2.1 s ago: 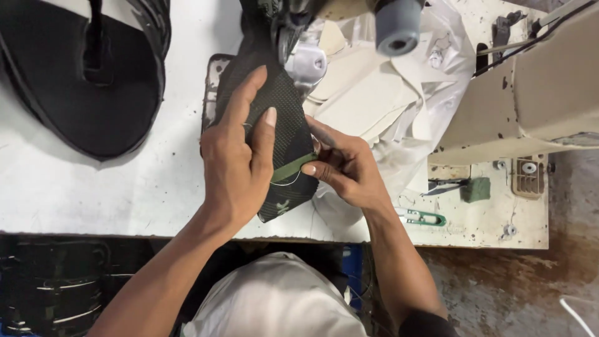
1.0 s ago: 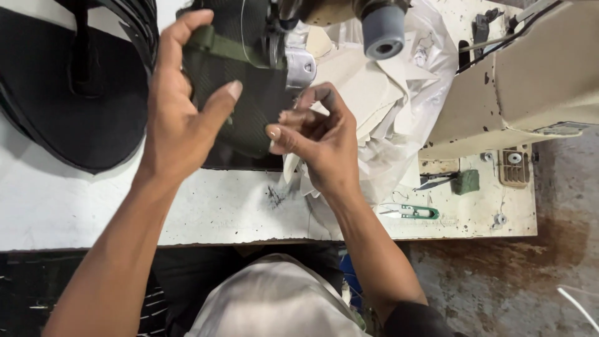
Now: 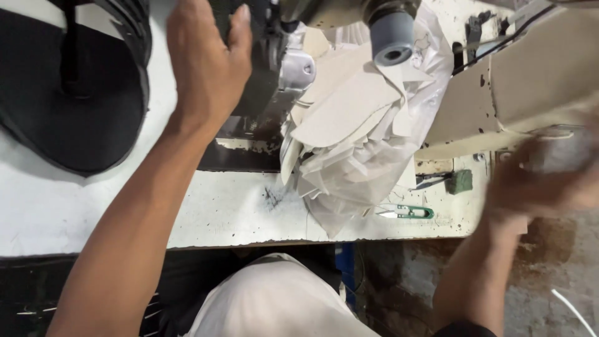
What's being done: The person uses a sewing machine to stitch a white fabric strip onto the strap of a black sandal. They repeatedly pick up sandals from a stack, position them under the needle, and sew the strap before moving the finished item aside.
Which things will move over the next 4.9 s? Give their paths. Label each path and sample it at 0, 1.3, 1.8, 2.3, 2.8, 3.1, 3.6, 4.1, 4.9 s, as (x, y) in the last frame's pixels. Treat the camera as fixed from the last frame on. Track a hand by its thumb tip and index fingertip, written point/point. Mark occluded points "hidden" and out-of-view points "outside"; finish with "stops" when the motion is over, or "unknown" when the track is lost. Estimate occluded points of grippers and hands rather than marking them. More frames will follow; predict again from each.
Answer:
black shoe upper with green strap: (255, 51) outside stops
black shoe upper with green strap: (70, 98) (171, 160) (77, 149) (120, 208) (152, 191) (231, 156) (250, 132) (222, 88) (268, 56)
white half-oval fabric piece: hidden (361, 106) (339, 125) (147, 174) (157, 166) hidden hidden hidden hidden
left hand: (240, 15)/(217, 0) (142, 233)/(125, 206) (114, 204)/(83, 169) (126, 230)/(107, 212) (119, 205)/(79, 163) (212, 149)/(198, 111) (248, 89)/(243, 41) (220, 103)/(218, 55) (262, 8)/(241, 0)

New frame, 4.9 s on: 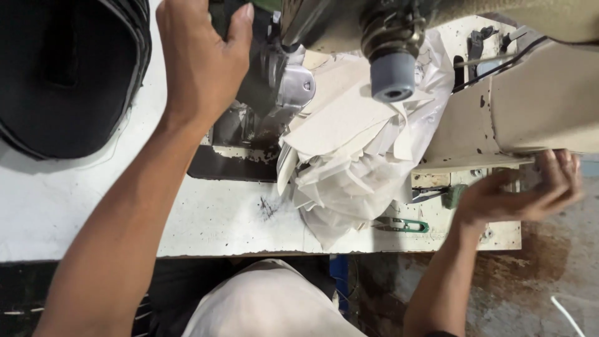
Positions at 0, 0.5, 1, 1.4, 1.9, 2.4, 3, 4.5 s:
black shoe upper with green strap: (255, 61) (223, 48) (222, 56) stops
black shoe upper with green strap: (61, 80) (61, 80) (69, 70) (35, 114) (179, 154) (114, 206) (123, 209) (245, 132)
white half-oval fabric piece: (337, 122) (337, 122) (281, 143) (329, 166) (325, 231) (109, 258) (84, 214) hidden
left hand: (245, 14)/(223, 7) outside outside outside (202, 232)/(193, 212) (101, 235)/(78, 216) (100, 240)/(54, 237) (250, 84)/(241, 29)
right hand: (541, 166)/(562, 151) (347, 104)/(325, 64) (348, 117)/(341, 79) (391, 106)/(382, 103) (379, 136)/(389, 123) (206, 188)/(205, 175) (164, 241)/(154, 209) (277, 169)/(294, 119)

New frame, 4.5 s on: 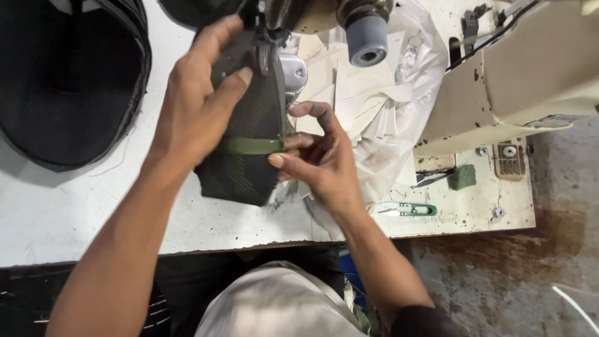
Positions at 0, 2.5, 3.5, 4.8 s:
black shoe upper with green strap: (243, 126) (230, 79) (230, 79) hidden
black shoe upper with green strap: (66, 84) (69, 108) (127, 203) (270, 149)
white half-oval fabric piece: hidden (324, 107) (213, 194) hidden
left hand: (245, 77)/(236, 24) (63, 213)/(49, 203) (99, 257)/(80, 240) (265, 143)/(247, 106)
right hand: (273, 161)/(291, 112) (352, 132)/(346, 95) (231, 208)/(230, 193) (303, 180)/(296, 134)

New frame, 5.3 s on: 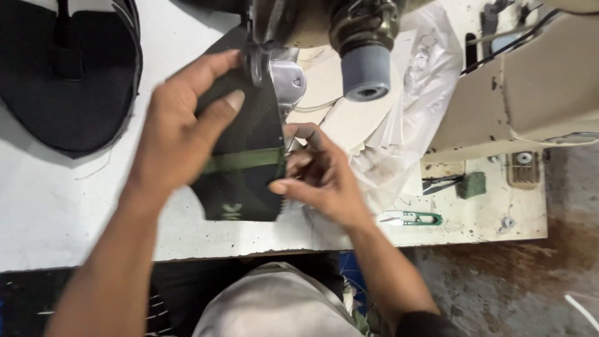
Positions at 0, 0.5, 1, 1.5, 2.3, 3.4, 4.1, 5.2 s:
black shoe upper with green strap: (243, 140) (224, 95) (249, 66) (240, 63) outside stops
black shoe upper with green strap: (66, 80) (66, 80) (66, 80) (66, 80) (88, 78) (128, 173) (174, 177) (231, 89)
white half-oval fabric piece: (358, 117) (358, 117) (358, 117) (358, 117) (353, 134) (80, 217) hidden hidden
left hand: (243, 99)/(244, 55) (226, 121)/(220, 50) (248, 41)/outside (238, 17)/outside outside (106, 229)/(93, 210) (116, 199)/(87, 162) (227, 114)/(213, 32)
right hand: (273, 184)/(280, 135) (257, 106)/(293, 88) outside (458, 105)/(444, 99) (395, 102)/(390, 75) (174, 180)/(174, 167) (194, 212)/(181, 161) (254, 126)/(286, 107)

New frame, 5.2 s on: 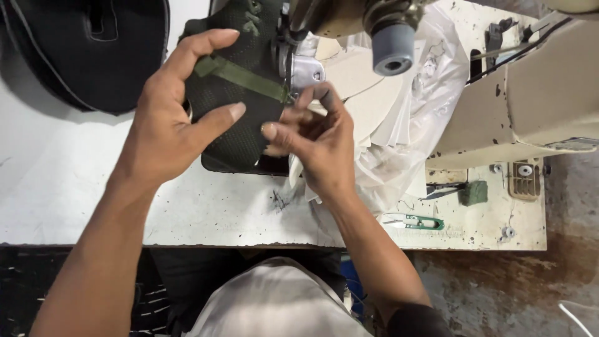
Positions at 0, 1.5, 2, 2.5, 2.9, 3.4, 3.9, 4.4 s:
black shoe upper with green strap: (241, 94) (250, 74) (265, 69) (264, 54) stops
black shoe upper with green strap: (89, 51) (89, 51) (89, 51) (121, 31) (134, 53) (180, 139) (138, 162) (164, 194)
white half-oval fabric piece: hidden hidden hidden (360, 92) (373, 101) (454, 69) (260, 189) (158, 180)
left hand: (244, 114)/(235, 39) (254, 37)/(238, 18) (273, 23)/outside outside outside (193, 243)/(179, 229) (104, 219)/(64, 214) (140, 229)/(127, 216)
right hand: (269, 126)/(298, 109) (499, 129)/(529, 126) (566, 163)/outside (375, 115)/(384, 62) (380, 137)/(399, 81) (444, 101)/(460, 89) (274, 208)/(274, 190) (186, 214)/(177, 202)

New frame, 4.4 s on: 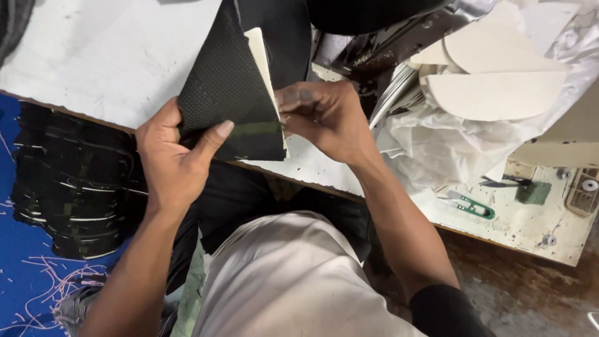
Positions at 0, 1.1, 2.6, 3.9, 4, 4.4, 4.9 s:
black shoe upper with green strap: (232, 98) (398, 77) outside outside stops
black shoe upper with green strap: outside outside outside outside outside (261, 52) (227, 36)
white half-oval fabric piece: (494, 95) (494, 95) (494, 95) (482, 97) (487, 98) outside (397, 105)
left hand: (229, 121)/(217, 102) (442, 21)/outside outside outside outside (292, 167)/(277, 154) (233, 83)/(214, 53)
right hand: (280, 119)/(274, 103) (434, 116)/(446, 65) outside (501, 123)/(531, 77) (512, 119)/(522, 74) outside (405, 138)/(414, 120)

